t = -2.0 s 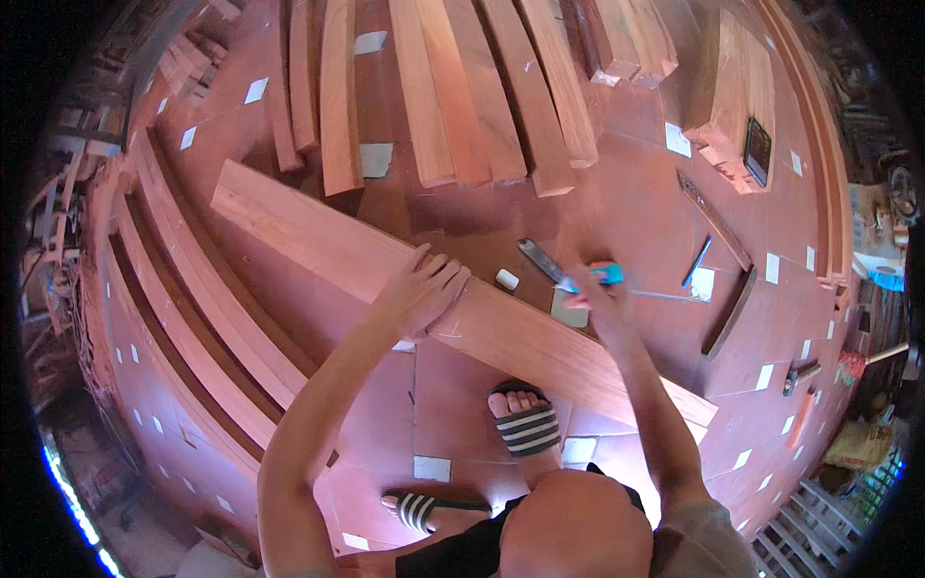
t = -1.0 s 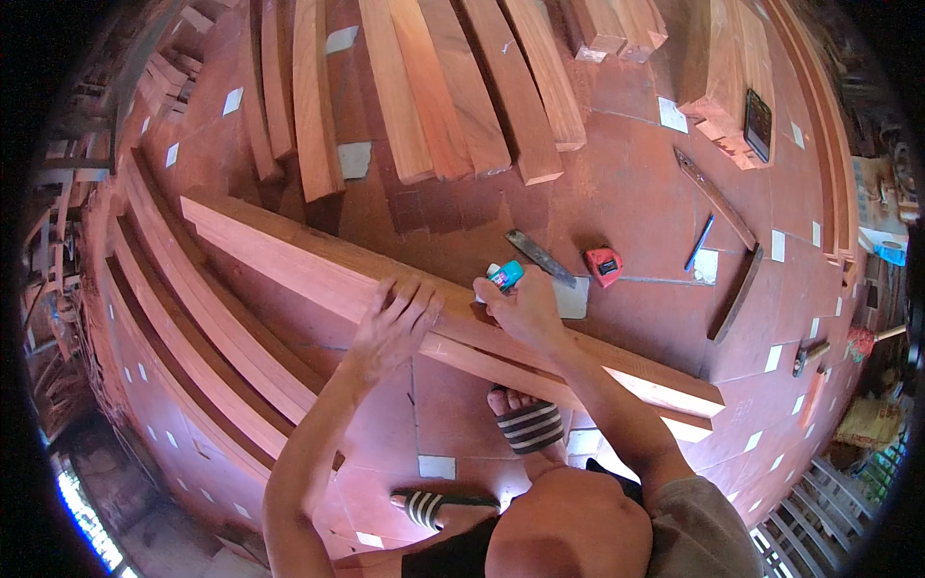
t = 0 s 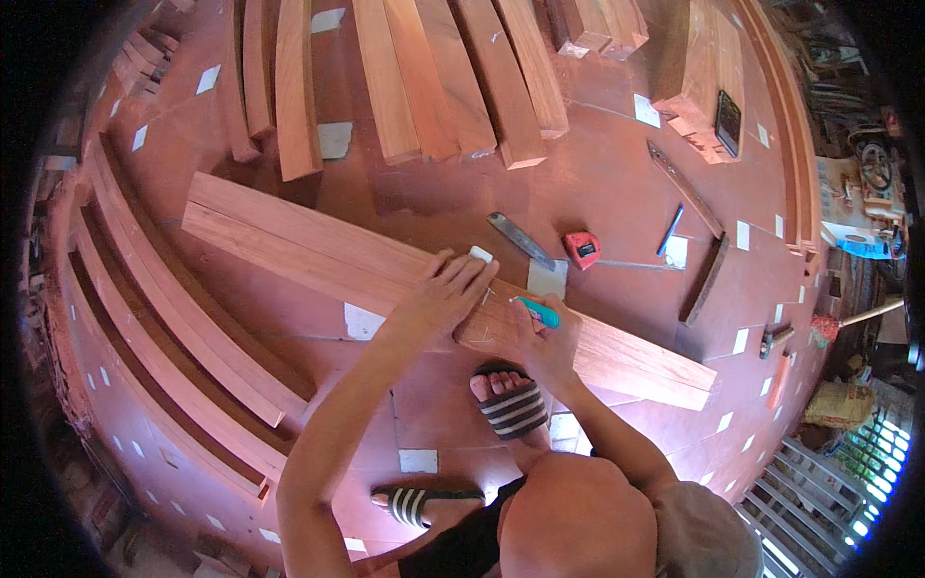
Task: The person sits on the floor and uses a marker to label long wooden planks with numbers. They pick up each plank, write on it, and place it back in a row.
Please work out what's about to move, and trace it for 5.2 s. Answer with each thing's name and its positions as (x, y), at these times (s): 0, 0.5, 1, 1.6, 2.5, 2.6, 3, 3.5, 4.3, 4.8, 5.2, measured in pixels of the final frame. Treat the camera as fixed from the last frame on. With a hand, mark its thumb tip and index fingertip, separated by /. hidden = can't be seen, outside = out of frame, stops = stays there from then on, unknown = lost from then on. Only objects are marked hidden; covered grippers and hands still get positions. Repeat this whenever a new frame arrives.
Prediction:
turquoise marker pen: (538, 311) (566, 309) (660, 361) (540, 321) (524, 314) (525, 317) (656, 369) (655, 360) (680, 343) (560, 306) (400, 216)
wooden plank marked T22: (455, 282) (458, 281) (455, 282) (463, 280) (462, 281) (461, 281) (466, 279) (472, 282) (460, 268) (342, 229) (209, 173)
wooden plank marked T2: (438, 306) (445, 307) (443, 310) (449, 307) (448, 307) (446, 307) (452, 305) (456, 308) (450, 295) (332, 255) (205, 198)
left hand: (455, 336)/(491, 265) (449, 332)/(478, 250) (446, 330)/(481, 262) (443, 336)/(479, 260) (447, 326)/(478, 260) (447, 321)/(478, 258) (443, 332)/(476, 260) (443, 334)/(480, 261) (439, 324)/(474, 260) (346, 292)/(298, 278) (358, 208)/(286, 254)
right hand: (517, 304)/(528, 311) (551, 309)/(557, 295) (646, 350)/(646, 338) (522, 315)/(528, 308) (508, 313)/(514, 307) (508, 314)/(513, 308) (641, 355)/(652, 337) (614, 393)/(657, 334) (646, 388)/(666, 345) (512, 360)/(539, 296) (374, 266)/(385, 198)

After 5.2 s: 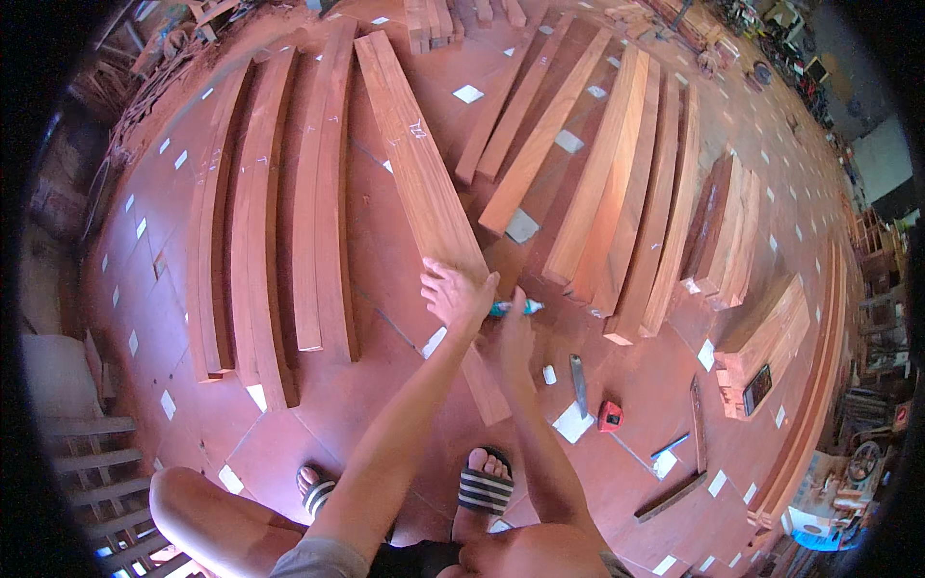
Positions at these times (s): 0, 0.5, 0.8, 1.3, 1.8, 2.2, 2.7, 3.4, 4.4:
turquoise marker pen: (513, 308) (468, 379) (463, 247) (367, 192) (366, 193) (375, 174) (485, 292) (530, 343) (431, 290)
wooden plank marked T22: (431, 162) (400, 184) (388, 225) (371, 248) (366, 242) (367, 238) (382, 221) (403, 128) (403, 113)
wooden plank marked T2: (408, 171) (375, 192) (361, 237) (347, 260) (345, 256) (345, 252) (357, 231) (382, 137) (382, 126)
left hand: (492, 280)/(420, 261) (427, 294)/(363, 265) (428, 386)/(362, 356) (432, 424)/(369, 395) (433, 427)/(369, 397) (432, 428)/(367, 398) (438, 409)/(376, 380) (430, 201)/(377, 177) (346, 318)/(286, 293)
right hand: (468, 324)/(513, 289) (457, 380)/(461, 366) (445, 257)/(448, 260) (356, 210)/(376, 209) (359, 207)/(374, 202) (363, 188)/(376, 191) (467, 293)/(469, 298) (508, 345)/(512, 340) (425, 305)/(420, 279)

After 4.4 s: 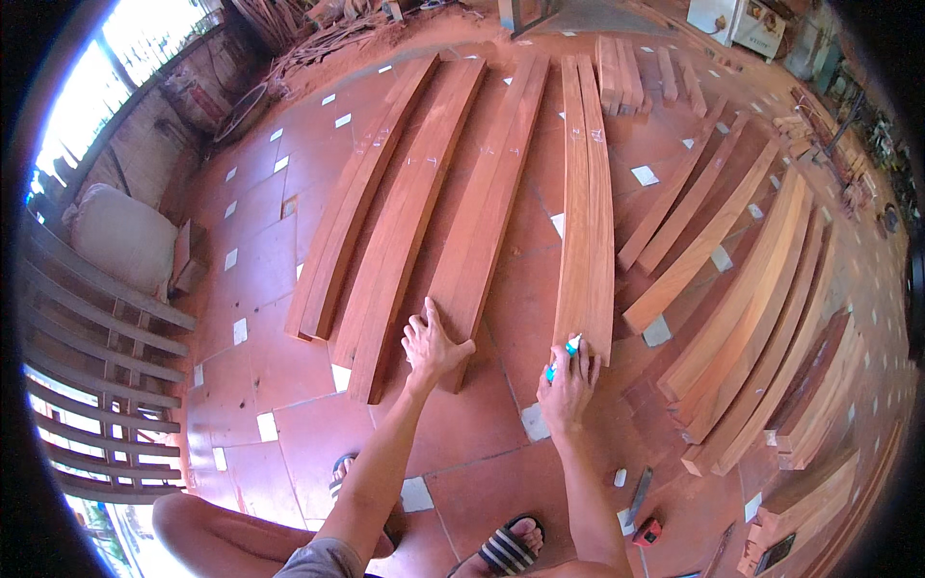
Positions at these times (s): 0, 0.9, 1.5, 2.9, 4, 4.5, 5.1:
turquoise marker pen: (562, 360) (525, 420) (561, 429) (548, 432) (496, 292) (409, 255) (415, 249)
wooden plank marked TD2: (477, 195) (506, 194) (510, 202) (486, 201) (395, 292) (362, 310) (370, 313)
reddish wooden plank marked T: (499, 201) (527, 201) (548, 213) (540, 218) (517, 252) stops
left hand: (469, 347)/(423, 298) (504, 397)/(463, 363) (511, 393)/(471, 368) (465, 396)/(444, 387) (352, 538)/(330, 488) (331, 528)/(317, 496) (330, 545)/(312, 503)
right hand: (549, 370)/(558, 346) (485, 440)/(526, 407) (525, 435)/(558, 414) (516, 432)/(543, 415) (478, 301)/(475, 293) (397, 275)/(416, 272) (402, 270)/(414, 268)

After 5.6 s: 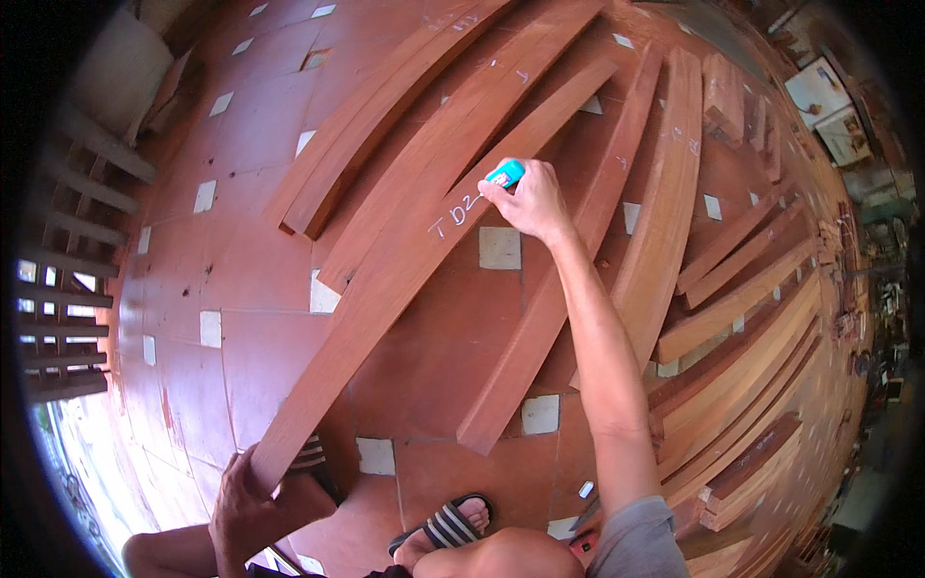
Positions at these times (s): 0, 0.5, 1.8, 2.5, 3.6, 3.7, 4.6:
turquoise marker pen: (502, 176) (542, 394) (570, 461) hidden outside outside outside
wooden plank marked TD2: (419, 246) (518, 177) (561, 164) stops
reddish wooden plank marked T: (591, 231) (591, 231) (646, 265) (600, 364) (584, 339) (578, 338) (600, 290)
left hand: (281, 496)/(256, 453) (364, 408)/(353, 360) (519, 535)/(529, 506) (623, 331)/(605, 348) (593, 336)/(579, 355) (594, 339)/(575, 353) (613, 280)/(563, 273)
right hand: (477, 184)/(497, 191) (518, 388)/(516, 384) (529, 472)/(583, 451) outside/(489, 563) outside outside/(522, 576) (507, 545)/(513, 536)

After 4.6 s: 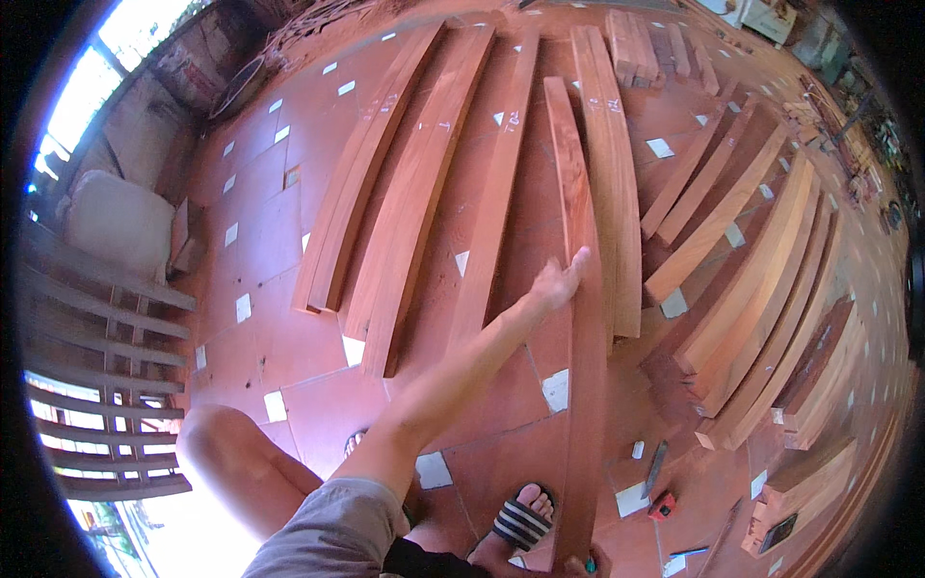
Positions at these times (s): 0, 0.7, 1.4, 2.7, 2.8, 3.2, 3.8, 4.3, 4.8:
turquoise marker pen: (591, 564) (537, 380) (541, 381) (461, 391) (453, 382) (446, 377) (454, 384) (445, 383) (440, 395)
reddish wooden plank marked T: (585, 267) (552, 212) (551, 208) (544, 200) stops
long wooden plank marked T: (423, 181) (433, 186) (468, 187) (461, 195) (461, 195) (467, 179) (467, 181) (457, 177) (459, 181)
left hand: (585, 252)/(552, 267) (400, 377)/(374, 365) (442, 375)/(411, 351) (386, 323)/(392, 319) (384, 325)/(394, 321) (383, 325)/(392, 321) (388, 336)/(363, 317) (412, 347)/(398, 328) (428, 344)/(444, 351)
right hand: (577, 529)/(585, 522) (511, 380)/(552, 363) (509, 374)/(553, 357) (440, 393)/(466, 365) (427, 384)/(463, 360) (412, 379)/(461, 361) (422, 384)/(456, 365) (415, 381)/(441, 360) (406, 386)/(450, 371)

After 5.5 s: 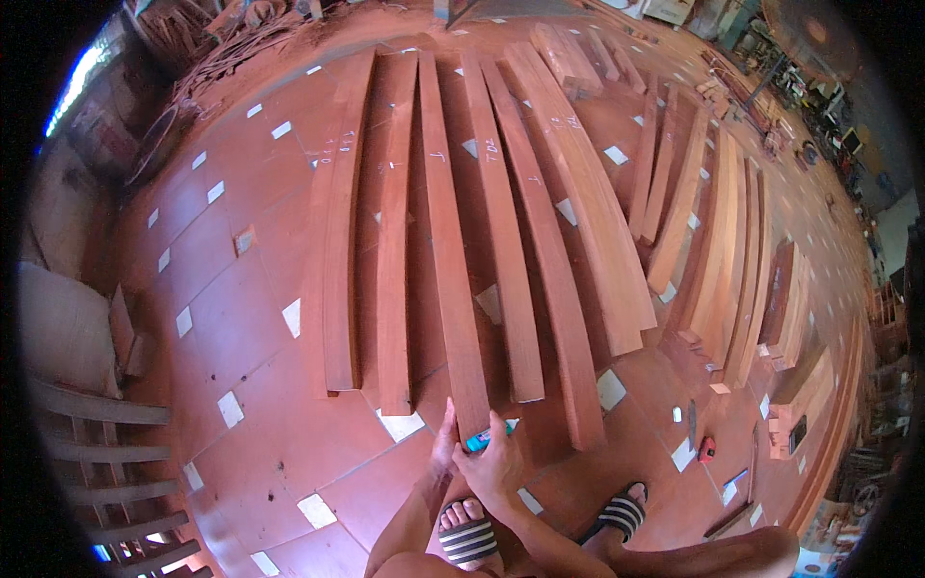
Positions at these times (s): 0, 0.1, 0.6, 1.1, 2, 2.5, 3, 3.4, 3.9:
turquoise marker pen: (484, 438) (490, 438) (502, 457) (497, 453) (592, 403) (610, 497) (572, 479) (537, 460) (488, 432)
reddish wooden plank marked T: (546, 228) (546, 228) (546, 228) (546, 228) (549, 230) (560, 273) (551, 313) (515, 303) (444, 236)
long wooden plank marked T: (444, 217) (453, 220) (461, 226) (460, 225) (464, 219) (462, 241) stops
left hand: (444, 400)/(477, 399) (453, 401)/(475, 406) (498, 407)/(456, 375) (501, 410)/(454, 365) (484, 393)/(443, 344) (542, 319)/(526, 313) (538, 331)/(573, 339) (482, 299)/(532, 309) (373, 319)/(375, 311)
right hand: (455, 446)/(494, 413) (460, 447)/(499, 415) (474, 462)/(509, 433) (464, 455)/(504, 429) (566, 410)/(597, 382) (576, 507)/(590, 479) (556, 577)/(593, 545) (546, 567)/(582, 531) (451, 453)/(488, 406)

